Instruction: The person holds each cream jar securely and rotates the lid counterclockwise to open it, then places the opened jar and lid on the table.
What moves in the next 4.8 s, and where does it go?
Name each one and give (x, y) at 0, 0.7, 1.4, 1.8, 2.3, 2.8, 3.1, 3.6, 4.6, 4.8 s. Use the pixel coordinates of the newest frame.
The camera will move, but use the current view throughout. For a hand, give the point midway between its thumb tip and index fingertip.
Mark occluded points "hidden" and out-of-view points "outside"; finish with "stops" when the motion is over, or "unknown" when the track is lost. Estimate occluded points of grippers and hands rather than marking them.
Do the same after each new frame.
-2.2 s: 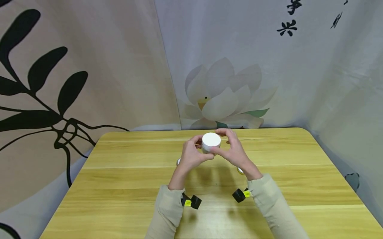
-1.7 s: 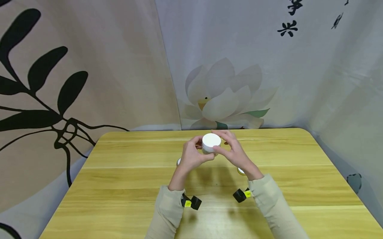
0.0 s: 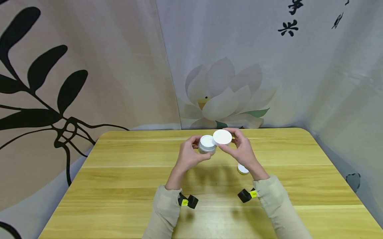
large white jar lid: (222, 137) (232, 143) (237, 147) (238, 148) (235, 152) (233, 156) (232, 160) (229, 168) (228, 175) (227, 176)
right hand: (218, 138) (227, 144) (232, 147) (233, 149) (228, 151) (226, 156) (225, 160) (222, 168) (220, 176) (220, 177)

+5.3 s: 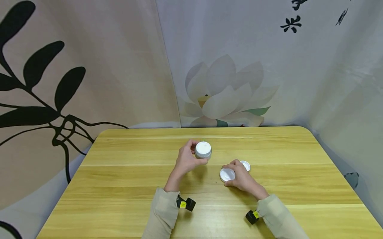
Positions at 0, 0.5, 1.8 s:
large frosted cream jar: (203, 151) (202, 158) (206, 167)
left hand: (200, 152) (199, 159) (203, 169)

